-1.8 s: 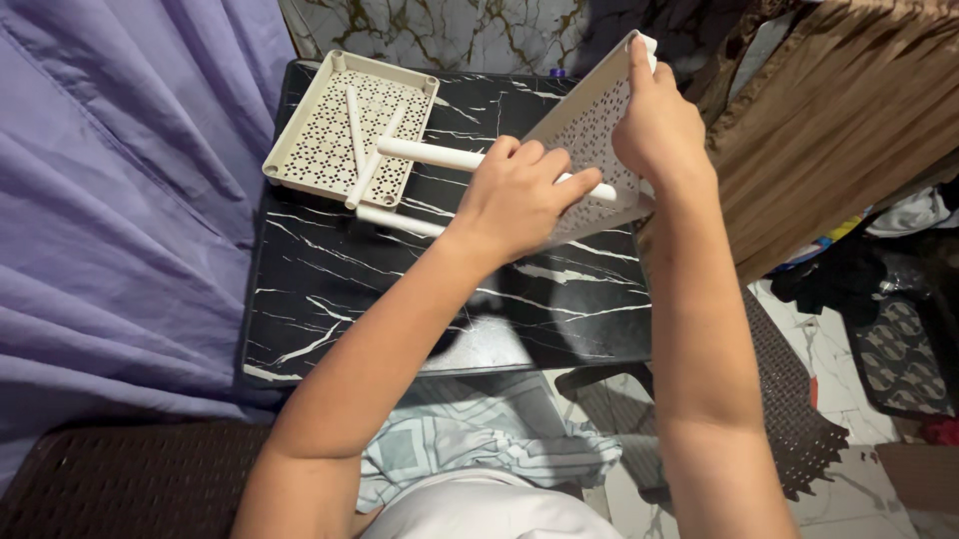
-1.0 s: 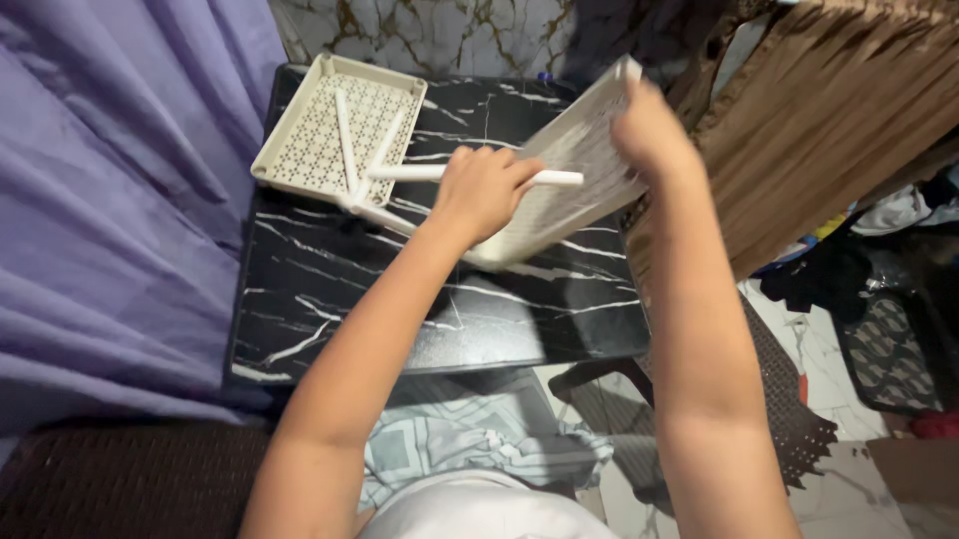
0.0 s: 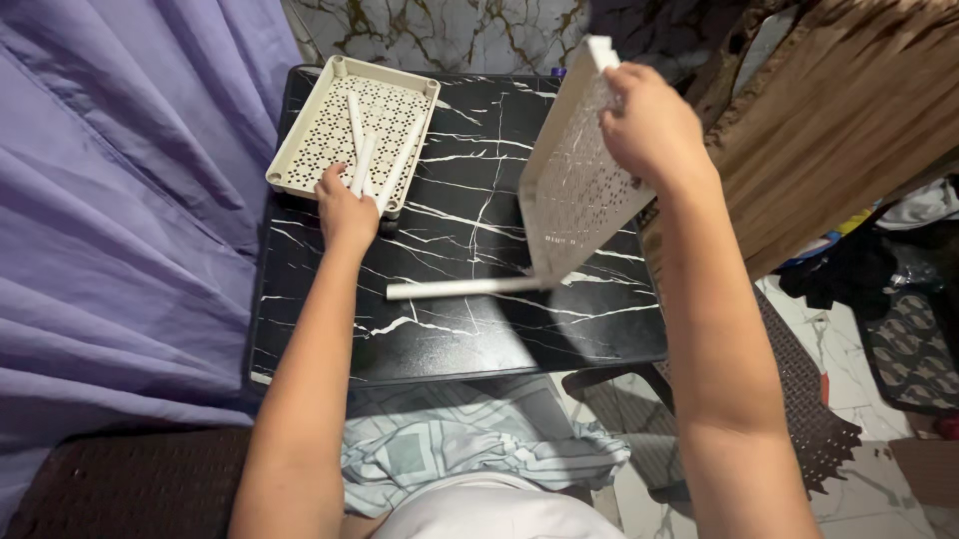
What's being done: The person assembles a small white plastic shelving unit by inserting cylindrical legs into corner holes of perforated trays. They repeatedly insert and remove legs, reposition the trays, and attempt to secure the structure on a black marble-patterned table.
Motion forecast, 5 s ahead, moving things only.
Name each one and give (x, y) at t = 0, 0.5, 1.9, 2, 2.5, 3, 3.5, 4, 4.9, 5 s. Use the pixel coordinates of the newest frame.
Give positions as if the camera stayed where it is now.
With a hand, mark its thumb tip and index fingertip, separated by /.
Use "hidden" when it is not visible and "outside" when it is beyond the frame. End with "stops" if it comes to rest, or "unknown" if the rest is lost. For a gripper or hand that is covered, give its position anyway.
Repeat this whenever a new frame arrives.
cream perforated plastic tray: (581, 177) (549, 184) (534, 219) stops
white plastic tube leg: (363, 165) (361, 144) (494, 136) stops
white plastic tube leg: (463, 287) (399, 248) (448, 173) (450, 172) (448, 175) (457, 166) (450, 196) (460, 186) (452, 195) (452, 199)
left hand: (365, 195)/(337, 163) (348, 121)/(330, 91) (472, 150)/(467, 153) (475, 151)/(472, 164) (452, 157)/(466, 172) (466, 152)/(460, 141) (452, 233)/(449, 223) (460, 230)/(448, 220) (452, 242)/(452, 229) (451, 244)/(449, 231)
right hand: (612, 113)/(613, 68) (625, 143)/(621, 104) (495, 244)/(512, 200) (489, 242)/(507, 201) (486, 254)/(507, 201) stops

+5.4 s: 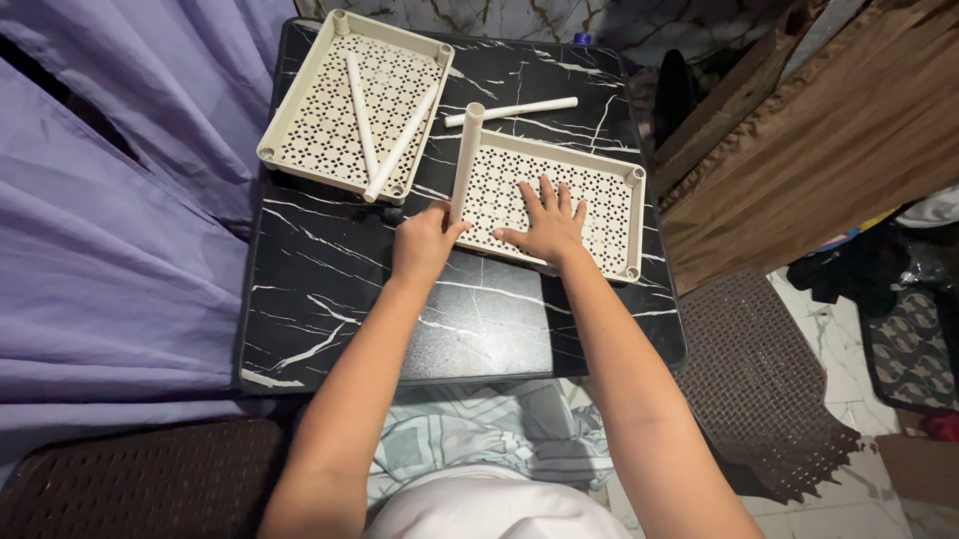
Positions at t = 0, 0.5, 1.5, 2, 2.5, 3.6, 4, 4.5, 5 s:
white plastic tube leg: (511, 111) (511, 111) (511, 111) (511, 111) (511, 111) (529, 111) (490, 38) (408, 116) (408, 116)
white plastic tube leg: (465, 171) (466, 170) (447, 173) (311, 66) (330, 99) (315, 118) stops
left hand: (469, 224)/(452, 213) (471, 222)/(451, 211) (465, 214)/(441, 210) (354, 160)/(327, 152) (366, 160)/(328, 121) (504, 129)/(502, 128) (461, 93)/(449, 80) (411, 145)/(403, 135) (456, 210)/(449, 188)

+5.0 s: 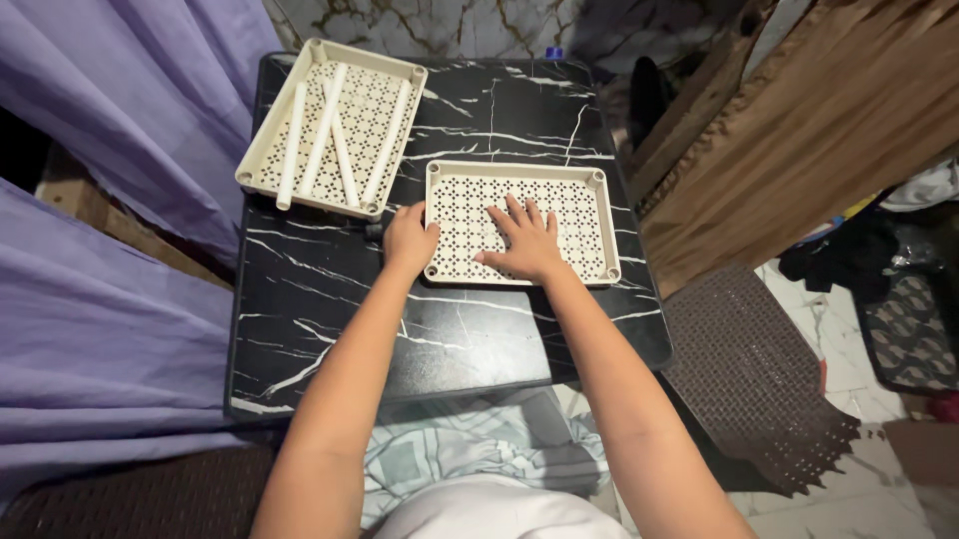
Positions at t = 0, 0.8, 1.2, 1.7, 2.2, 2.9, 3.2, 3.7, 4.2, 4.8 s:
cream perforated plastic tray: (520, 223) (517, 200) (515, 198) (511, 199) (509, 203) (506, 201) (509, 198) (512, 200) (522, 196) (525, 186)
left hand: (435, 224)/(427, 203) (431, 213)/(419, 184) (430, 212)/(417, 182) (429, 212)/(417, 182) (427, 212)/(417, 183) (425, 212)/(415, 186) (425, 211)/(414, 184) (426, 213)/(416, 187) (444, 220)/(409, 181) (437, 210)/(420, 195)
right hand: (476, 262)/(490, 208) (489, 184)/(518, 153) (437, 213)/(429, 181) (532, 188)/(548, 153) (545, 212)/(555, 189) (457, 295)/(444, 268) (521, 280)/(510, 261) (590, 263)/(591, 254) (639, 193)/(637, 193) (652, 139)/(645, 140)

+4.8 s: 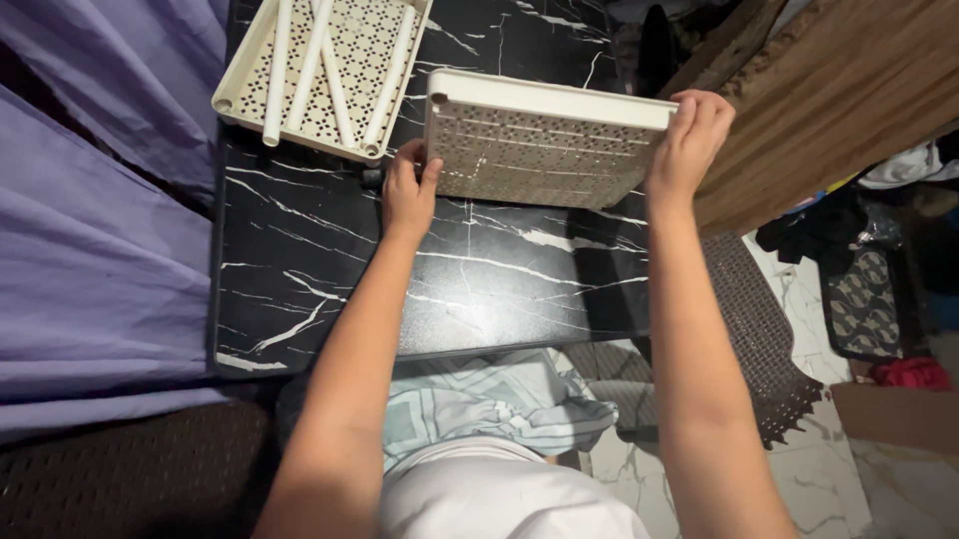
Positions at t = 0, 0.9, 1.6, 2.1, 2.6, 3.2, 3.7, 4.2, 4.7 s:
cream perforated plastic tray: (542, 142) (554, 146) (545, 136) (546, 131) (532, 123) (521, 128) (519, 130) (520, 131) (516, 144)
left hand: (440, 162)/(421, 143) (442, 166)/(426, 145) (434, 158)/(419, 139) (435, 171)/(418, 140) (441, 171)/(426, 144) (439, 170)/(422, 139) (441, 179)/(422, 146) (440, 180)/(423, 145) (429, 184)/(427, 138)
right hand: (689, 101)/(679, 101) (459, 172)/(471, 104) (613, 143)/(693, 80) (587, 184)/(615, 164) (597, 182)/(623, 162) (585, 187)/(614, 165) (581, 189)/(611, 166) (589, 186)/(612, 164) (596, 186)/(617, 162)

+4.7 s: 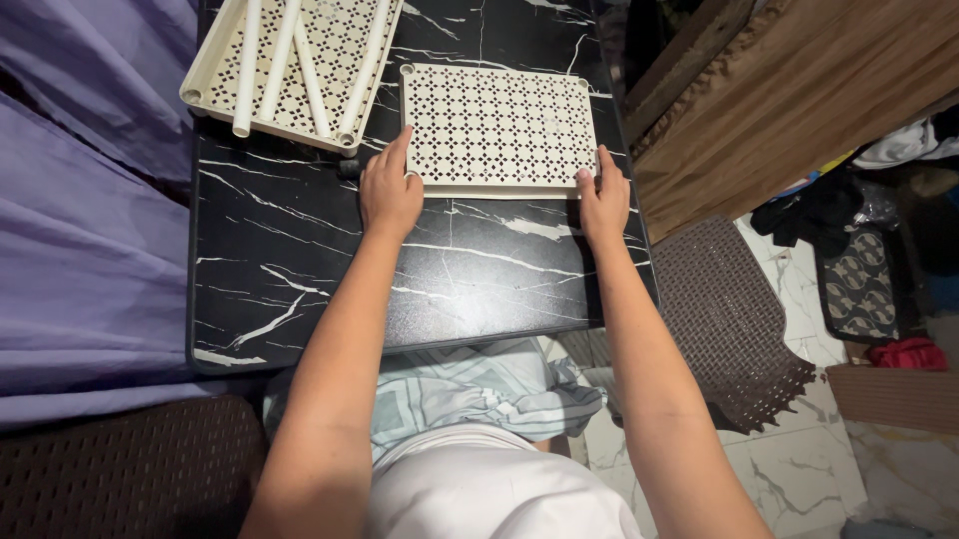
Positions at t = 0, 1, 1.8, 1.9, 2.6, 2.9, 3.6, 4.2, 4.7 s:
left hand: (411, 173)/(407, 125) (428, 171)/(413, 130) (421, 176)/(409, 130) (423, 173)/(410, 130) (425, 165)/(412, 142) (425, 162)/(416, 143) (424, 165)/(418, 147) (417, 174)/(420, 142) (425, 174)/(420, 139)

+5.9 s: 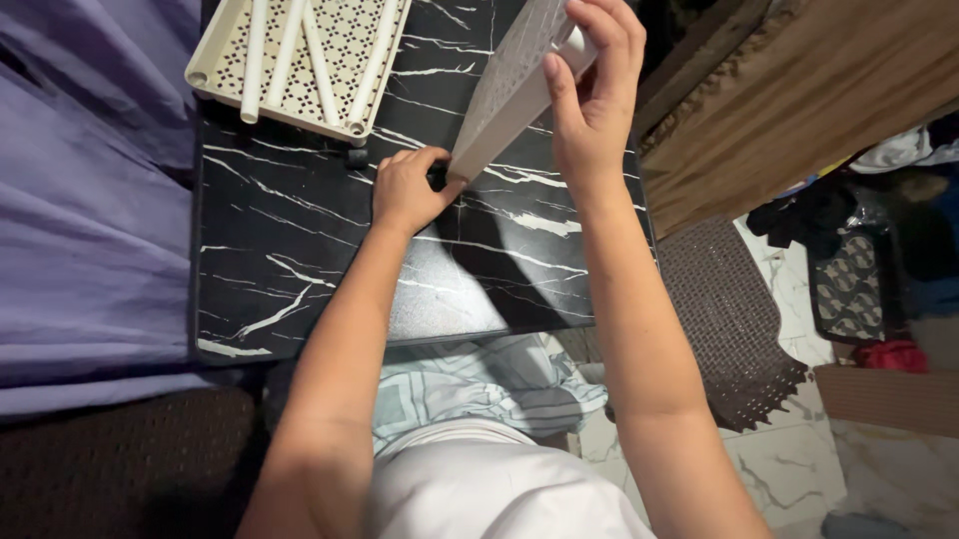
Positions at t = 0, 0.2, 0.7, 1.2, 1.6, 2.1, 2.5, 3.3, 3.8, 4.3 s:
cream perforated plastic tray: (517, 82) (506, 80) (497, 80) (514, 79) (519, 69) (528, 107) (522, 95) (537, 88) (525, 88) (538, 92)
left hand: (462, 183)/(447, 161) (461, 182)/(448, 159) (467, 189)/(445, 154) (454, 184)/(444, 151) (448, 177)/(441, 155) (439, 171)/(435, 166) (423, 158)/(413, 135) (438, 163)/(423, 146) (436, 164)/(421, 141) (438, 167)/(432, 147)
right hand: (546, 57)/(572, 19) (532, 47)/(556, 8) (520, 37)/(540, 4) (520, 83)/(575, 15) (551, 95)/(629, 42) (559, 163)/(591, 132) (558, 176)/(571, 150) (560, 175)/(571, 150) (556, 174)/(567, 157) (561, 176)/(568, 159)

